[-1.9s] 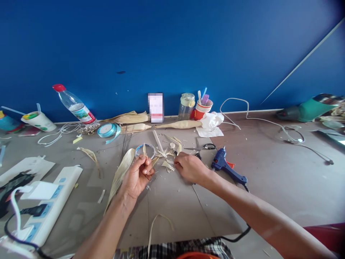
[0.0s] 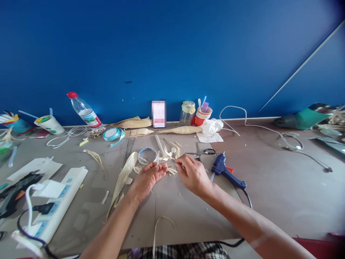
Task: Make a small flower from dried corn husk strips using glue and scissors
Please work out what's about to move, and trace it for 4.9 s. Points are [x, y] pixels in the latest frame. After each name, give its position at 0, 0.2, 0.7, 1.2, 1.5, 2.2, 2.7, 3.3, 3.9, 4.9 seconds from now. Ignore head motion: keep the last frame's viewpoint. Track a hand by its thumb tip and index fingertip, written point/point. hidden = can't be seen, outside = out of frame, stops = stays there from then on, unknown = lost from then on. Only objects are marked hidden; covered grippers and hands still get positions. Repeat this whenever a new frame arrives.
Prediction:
corn husk flower with thin petals: [168, 155] [169, 154] [173, 146] [173, 144] [160, 148] [162, 146] [162, 148] [164, 148] [165, 148] [177, 149]
right hand: [179, 163]/[177, 167] [180, 163]/[178, 167] [175, 157]/[177, 163] [173, 155]/[175, 158] [162, 158]/[163, 160] [163, 152]/[165, 155] [162, 153]/[165, 155] [162, 154]/[164, 156] [162, 153]/[163, 157] [178, 154]/[174, 159]

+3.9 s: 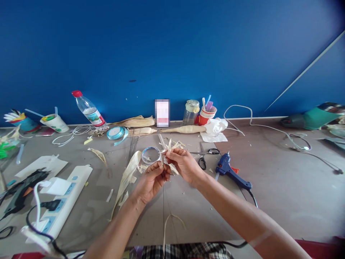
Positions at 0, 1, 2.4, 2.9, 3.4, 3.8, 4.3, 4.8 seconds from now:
small corn husk bud on a wire stem: [162, 159] [159, 154] [180, 149] [180, 149] [180, 148] [173, 143] [185, 150] [183, 149]
corn husk flower with thin petals: [169, 147] [182, 149] [184, 148] [184, 148] [184, 148] [188, 144] [189, 142] [183, 142]
left hand: [165, 166]/[164, 169] [163, 160]/[162, 162] [186, 150]/[179, 151] [185, 150]/[180, 152] [184, 148]/[179, 150] [182, 147]/[178, 149] [191, 152]/[186, 153] [186, 151]/[182, 151]
right hand: [167, 153]/[168, 157] [182, 153]/[178, 159] [181, 153]/[183, 163] [182, 154]/[182, 163] [183, 154]/[183, 163] [187, 150]/[186, 157] [189, 150]/[188, 152] [189, 150]/[185, 147]

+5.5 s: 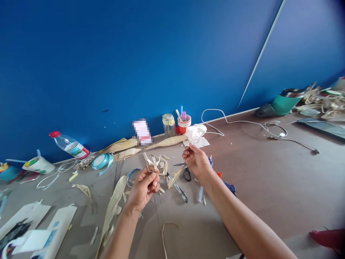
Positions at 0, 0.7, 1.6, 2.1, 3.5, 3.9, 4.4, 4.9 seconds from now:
small corn husk bud on a wire stem: [153, 168] [159, 176] [160, 177] [159, 178] [162, 180] [162, 180] [164, 180] [163, 177]
corn husk flower with thin petals: [154, 164] [161, 173] [164, 174] [163, 176] [166, 178] [165, 177] [166, 175] [165, 172]
left hand: [155, 172]/[157, 172] [161, 180]/[162, 181] [162, 184]/[164, 186] [161, 186]/[163, 188] [164, 189]/[166, 192] [164, 188]/[166, 190] [165, 190]/[167, 191] [164, 186]/[167, 183]
right hand: [187, 144]/[190, 148] [164, 163]/[163, 168] [170, 157]/[167, 167] [168, 173]/[166, 172] [173, 158]/[168, 161] [167, 162]/[177, 179] [166, 169]/[177, 174] [168, 165]/[174, 169]

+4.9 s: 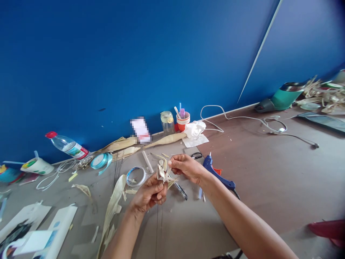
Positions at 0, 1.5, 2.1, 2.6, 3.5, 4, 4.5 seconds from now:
corn husk flower with thin petals: [164, 170] [165, 170] [162, 166] [160, 167] [164, 166] [163, 165] [159, 164]
left hand: [163, 185]/[166, 182] [166, 183]/[167, 182] [164, 174]/[163, 174] [161, 172]/[159, 170] [165, 173]/[166, 168] [165, 173]/[165, 168] [160, 171]/[161, 168]
right hand: [167, 163]/[173, 168] [168, 159]/[172, 164] [164, 169]/[162, 169] [162, 177]/[158, 178] [165, 165]/[166, 165] [168, 162]/[167, 164] [163, 173]/[159, 175]

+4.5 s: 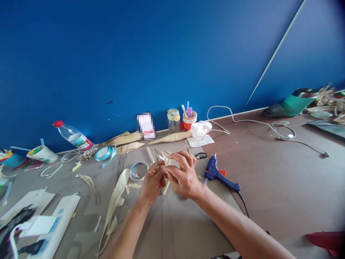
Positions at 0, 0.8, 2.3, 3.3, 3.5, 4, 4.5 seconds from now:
right hand: [170, 170]/[166, 171] [168, 175]/[164, 177] [173, 162]/[175, 165] [172, 162]/[175, 169] [174, 164]/[175, 167] [177, 164]/[177, 166] [172, 164]/[172, 166]

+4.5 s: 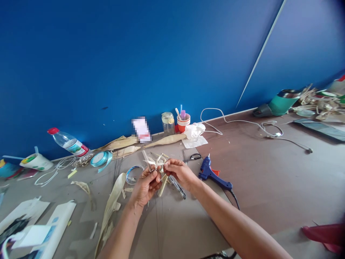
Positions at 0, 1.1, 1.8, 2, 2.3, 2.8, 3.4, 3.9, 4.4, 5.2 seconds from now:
small corn husk bud on a wire stem: [157, 169] [164, 173] [161, 170] [164, 171] [165, 170] [166, 170] [168, 170] [148, 158] [148, 166] [147, 169]
corn husk flower with thin petals: [159, 165] [172, 156] [168, 158] stops
left hand: [158, 171]/[157, 170] [161, 171]/[165, 169] [166, 175]/[170, 175] [168, 177]/[172, 178] [168, 177]/[171, 177] [169, 177]/[166, 179] [169, 178]/[166, 180] [152, 166]/[152, 164] [150, 174]/[151, 172] [150, 178]/[151, 176]
right hand: [165, 167]/[166, 168] [172, 158]/[174, 160] [168, 159]/[168, 164] [164, 165]/[167, 171] [166, 163]/[169, 168] [167, 165]/[169, 168] [171, 159]/[174, 162] [171, 175]/[175, 175] [171, 165]/[171, 158] [217, 180]/[208, 159]

